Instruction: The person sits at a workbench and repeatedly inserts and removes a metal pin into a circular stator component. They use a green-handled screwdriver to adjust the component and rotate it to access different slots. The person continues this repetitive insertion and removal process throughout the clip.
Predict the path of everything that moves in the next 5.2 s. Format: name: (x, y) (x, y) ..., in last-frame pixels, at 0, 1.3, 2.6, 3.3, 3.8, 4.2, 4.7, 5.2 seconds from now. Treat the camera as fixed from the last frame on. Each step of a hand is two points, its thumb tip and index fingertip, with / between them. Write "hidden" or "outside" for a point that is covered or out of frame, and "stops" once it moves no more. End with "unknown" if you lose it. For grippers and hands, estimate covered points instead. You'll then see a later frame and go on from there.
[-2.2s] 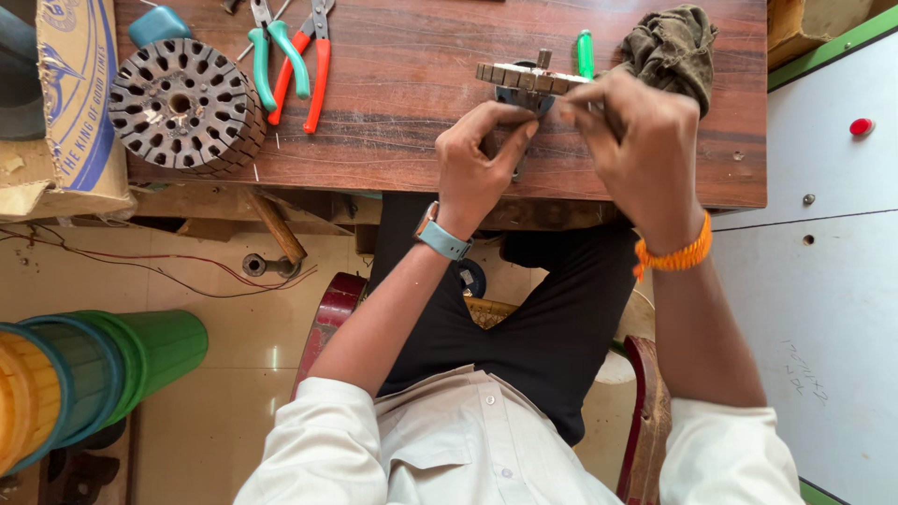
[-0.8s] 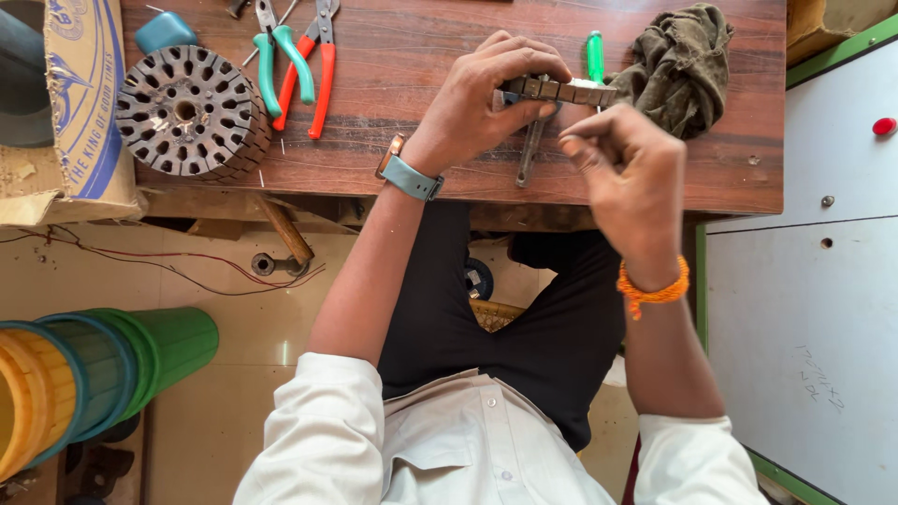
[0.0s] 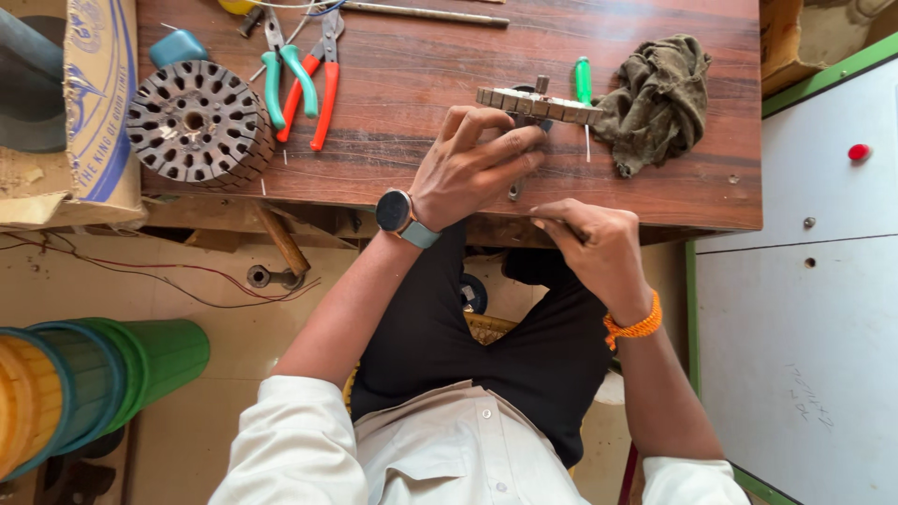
thin slotted stator disc with white inserts: (539, 107) (551, 113) (540, 114) (530, 122) (540, 147) (544, 156) stops
left hand: (518, 171)/(537, 155) (538, 137)/(548, 91) (532, 136)/(543, 97) (513, 145)/(517, 38) (534, 205)/(547, 125) (526, 218)/(547, 148) (519, 218)/(546, 152) (520, 218)/(556, 159)
right hand: (541, 218)/(539, 208) (608, 66)/(609, 65) (554, 153)/(557, 150) (555, 171)/(559, 169) (556, 219)/(566, 221) (550, 243)/(552, 235) (555, 240)/(565, 236) (541, 239)/(548, 236)

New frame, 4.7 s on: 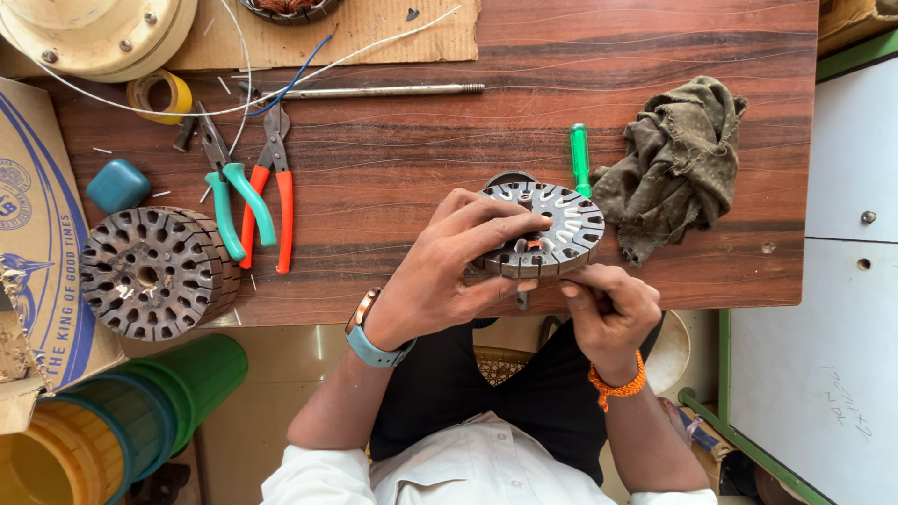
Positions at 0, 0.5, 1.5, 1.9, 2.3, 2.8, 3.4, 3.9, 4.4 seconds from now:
thin slotted stator disc with white inserts: (537, 229) (540, 230) (535, 235) (531, 229) (533, 231) (537, 232) (529, 222) (538, 194) (528, 172)
left hand: (518, 290)/(542, 221) (519, 289)/(553, 231) (532, 307)/(578, 192) (537, 294)/(556, 188) (524, 310)/(552, 169) (528, 301)/(543, 172) (512, 297)/(559, 197) (534, 233)/(552, 183) (523, 193)/(536, 153)
right hand: (564, 276)/(574, 272) (548, 284)/(556, 276) (533, 281)/(539, 275) (529, 282)/(535, 272) (534, 283)/(538, 277) (538, 280)/(543, 274) (536, 259)/(530, 250) (548, 235)/(534, 218) (552, 220)/(526, 193)

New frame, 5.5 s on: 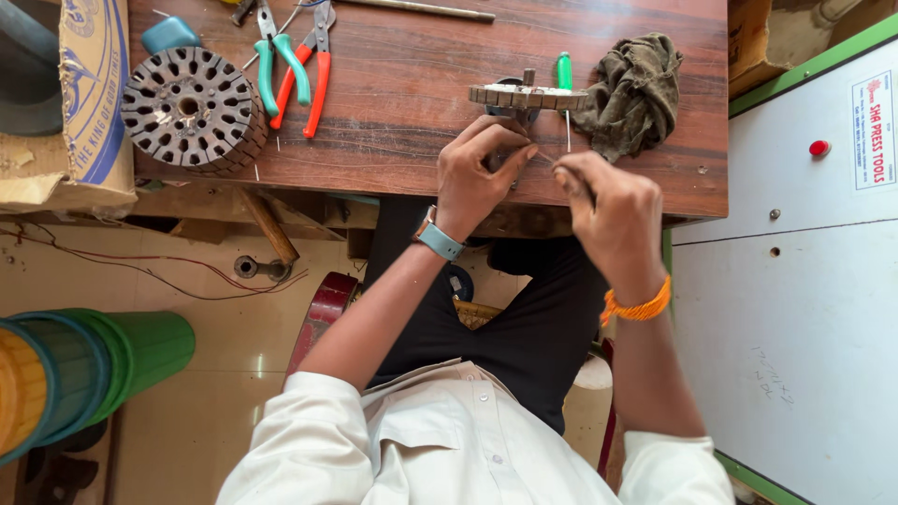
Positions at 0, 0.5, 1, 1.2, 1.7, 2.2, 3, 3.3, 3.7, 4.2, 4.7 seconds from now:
left hand: (532, 147)/(523, 143) (536, 127)/(532, 131) (544, 134)/(541, 63) (534, 123)/(534, 31) (535, 123)/(544, 77) (522, 174)/(539, 150) (528, 124)/(528, 122) (532, 117)/(525, 112) (541, 125)/(554, 57) (533, 131)/(549, 94) (522, 131)/(533, 105)
right hand: (560, 170)/(565, 163) (561, 66)/(560, 66) (594, 49)/(591, 45) (603, 61)/(606, 60) (558, 142)/(558, 137) (539, 179)/(542, 172) (553, 53)/(557, 52) (589, 22)/(593, 18) (618, 49)/(624, 47) (548, 141)/(551, 143) (532, 175)/(528, 167)

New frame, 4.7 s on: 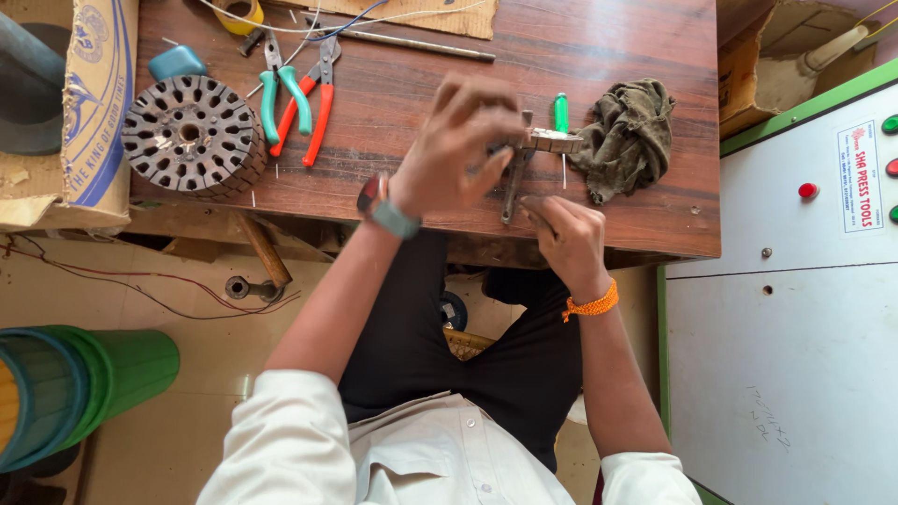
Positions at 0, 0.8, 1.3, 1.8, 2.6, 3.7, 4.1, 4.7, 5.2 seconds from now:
thin slotted stator disc with white inserts: (533, 139) (533, 139) (525, 136) (536, 139) (513, 136) (520, 119) (531, 128) stops
thin metal pin: hidden hidden hidden hidden (524, 196) (528, 174) (537, 174) hidden hidden
left hand: (519, 164)/(530, 140) (521, 172)/(519, 160) (522, 155)/(516, 151) (534, 164)/(544, 126) (499, 157)/(535, 119) (532, 123)/(534, 83) (522, 155)/(531, 126) (512, 191)/(521, 172) (526, 152)/(520, 161)
right hand: (529, 207)/(525, 199) (546, 153)/(546, 147) (557, 89)/(557, 88) (597, 94)/(597, 90) (508, 187)/(503, 173) (508, 157)/(506, 147) (517, 161)/(518, 151) (539, 217)/(536, 204) (556, 102)/(553, 98)

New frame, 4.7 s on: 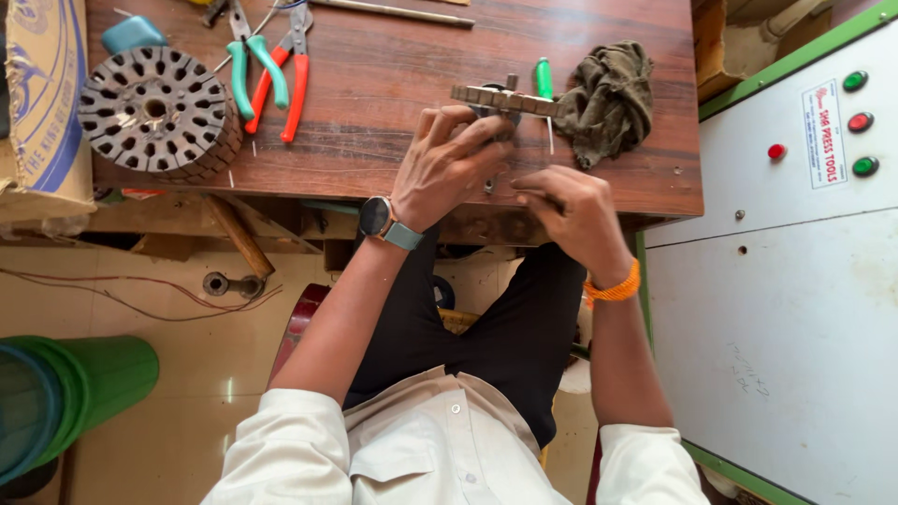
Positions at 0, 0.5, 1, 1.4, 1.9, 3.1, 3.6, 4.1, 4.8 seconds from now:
thin slotted stator disc with white inserts: (507, 101) (510, 99) (508, 102) (508, 104) (508, 109) (495, 107) (480, 101) (494, 102) (502, 103)
left hand: (495, 167)/(504, 146) (508, 125)/(502, 135) (503, 118)/(492, 120) (504, 122)/(519, 79) (502, 129)/(515, 86) (486, 128)/(500, 87) (466, 120)/(488, 72) (484, 157)/(496, 141) (500, 119)/(498, 121)
right hand: (525, 190)/(522, 178) (536, 71)/(533, 67) (536, 40)/(534, 35) (563, 73)/(562, 73) (524, 131)/(526, 131) (520, 133)/(521, 131) (490, 163)/(482, 150) (515, 185)/(510, 166) (516, 61)/(519, 57)

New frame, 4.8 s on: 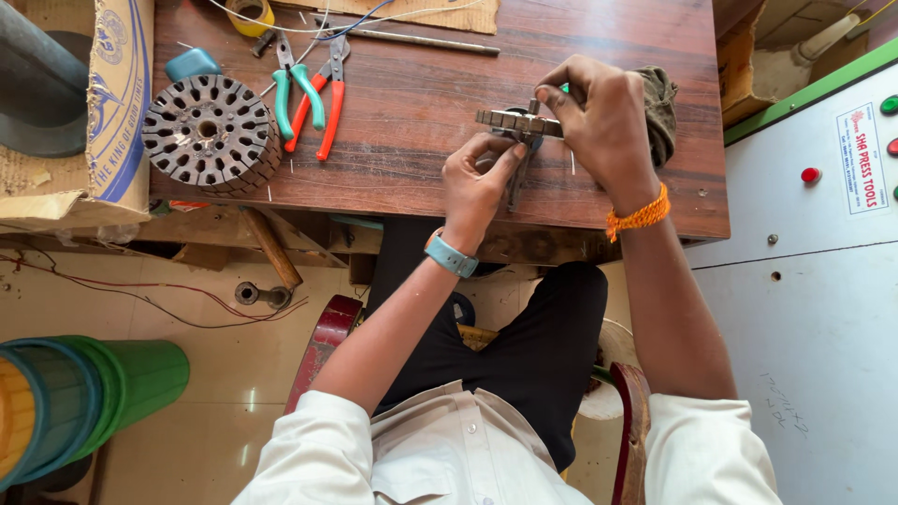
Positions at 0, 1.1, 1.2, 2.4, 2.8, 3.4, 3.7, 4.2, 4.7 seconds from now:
left hand: (524, 140)/(522, 142) (526, 151)/(533, 115) (529, 151)/(537, 115) (515, 178)/(535, 162) (524, 183)/(517, 172) (522, 146)/(513, 149) (536, 150)/(546, 104) (533, 152)/(541, 114) (532, 152)/(542, 113)
right hand: (540, 85)/(544, 82) (549, 148)/(549, 147) (553, 150)/(553, 151) (522, 200)/(521, 188) (544, 181)/(547, 176) (557, 65)/(560, 61) (596, 75)/(592, 69) (565, 130)/(568, 132) (553, 154)/(559, 159)

